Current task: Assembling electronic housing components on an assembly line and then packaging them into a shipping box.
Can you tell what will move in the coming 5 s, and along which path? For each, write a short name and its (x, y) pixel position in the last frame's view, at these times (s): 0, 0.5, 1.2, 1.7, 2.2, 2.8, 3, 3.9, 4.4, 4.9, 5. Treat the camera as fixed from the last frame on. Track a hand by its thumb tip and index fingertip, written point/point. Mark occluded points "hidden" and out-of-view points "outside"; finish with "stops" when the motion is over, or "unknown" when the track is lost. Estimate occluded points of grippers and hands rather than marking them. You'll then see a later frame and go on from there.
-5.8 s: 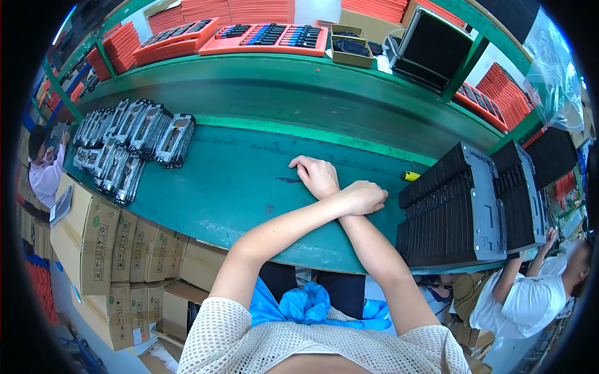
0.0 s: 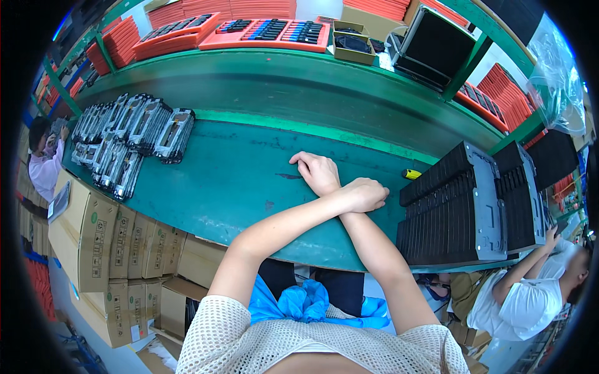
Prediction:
right hand: (300, 163)/(296, 162) (300, 162)/(296, 162) (301, 160)/(296, 160) (297, 161)/(293, 159) (286, 231)/(281, 221) (480, 250)/(483, 236) (477, 252)/(479, 236) (474, 249)/(479, 234) (467, 254)/(478, 237) (461, 256)/(471, 240) (462, 257)/(473, 241)

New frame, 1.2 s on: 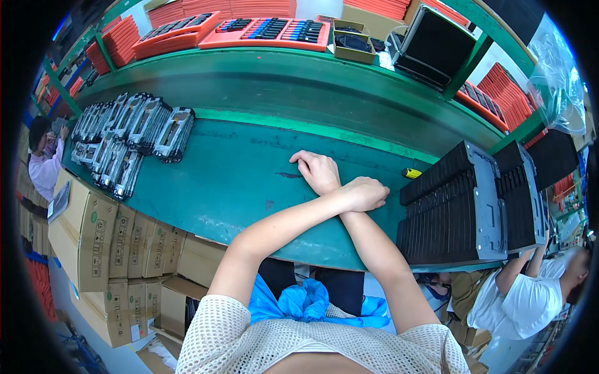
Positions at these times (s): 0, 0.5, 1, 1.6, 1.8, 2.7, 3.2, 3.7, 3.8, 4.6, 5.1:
left hand: (383, 203)/(379, 198) (379, 197)/(374, 192) (356, 276)/(359, 270) (465, 228)/(476, 202) (468, 244)/(479, 214) (462, 248)/(474, 221) (463, 251)/(476, 221) stops
right hand: (302, 160)/(298, 160) (298, 161)/(295, 159) (289, 231)/(283, 221) (482, 248)/(484, 235) (478, 251)/(480, 234) (476, 248)/(480, 233) (469, 252)/(479, 236) (462, 255)/(472, 239) (463, 256)/(474, 240) stops

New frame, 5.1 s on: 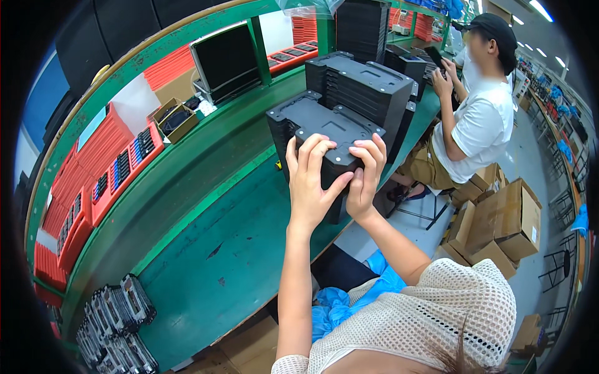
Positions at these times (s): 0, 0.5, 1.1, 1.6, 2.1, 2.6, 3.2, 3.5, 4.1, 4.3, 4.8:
short stack of black plastic housing panels: (402, 128) (402, 128) (402, 128) (402, 128) (407, 114) (402, 116) (404, 116) (405, 122) stops
left hand: (352, 173)/(333, 146) (351, 173)/(331, 145) (356, 178)/(336, 147) (349, 174)/(326, 144) (304, 172)/(294, 149) (282, 181)/(275, 147) (227, 203)/(247, 167) (300, 184)/(289, 157) (342, 169)/(330, 146) (344, 165)/(333, 144) (353, 162)/(340, 143)
right hand: (358, 170)/(352, 150) (357, 170)/(351, 149) (419, 97)/(414, 85) (403, 121)/(413, 107) (377, 144)/(396, 134) (372, 154)/(391, 144) (379, 163)/(391, 153) (383, 166)/(394, 155) (400, 165)/(401, 153) (420, 140)/(422, 126) (398, 29)/(394, 14)

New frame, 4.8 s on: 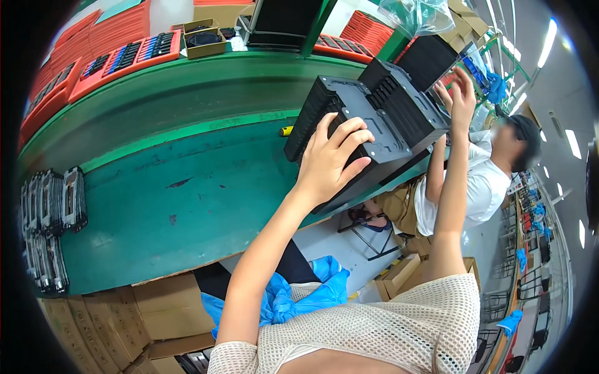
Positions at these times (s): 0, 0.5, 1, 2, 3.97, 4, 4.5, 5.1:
right hand: (456, 82)/(460, 69) (441, 33)/(442, 28) (444, 36)/(441, 31) (431, 38)/(436, 34) (446, 41)/(446, 38) (443, 41)/(442, 38) (391, 85)/(376, 76) (373, 125)/(359, 113)

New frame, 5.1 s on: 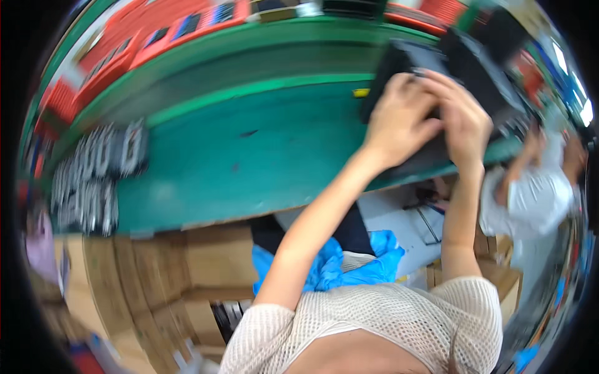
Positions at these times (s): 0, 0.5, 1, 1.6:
left hand: (446, 126)/(443, 103) (321, 140)/(317, 119) (190, 189)/(194, 183) (189, 187)/(195, 182)
right hand: (456, 94)/(442, 80) (315, 208)/(296, 207) (292, 195)/(255, 191) (289, 195)/(253, 196)

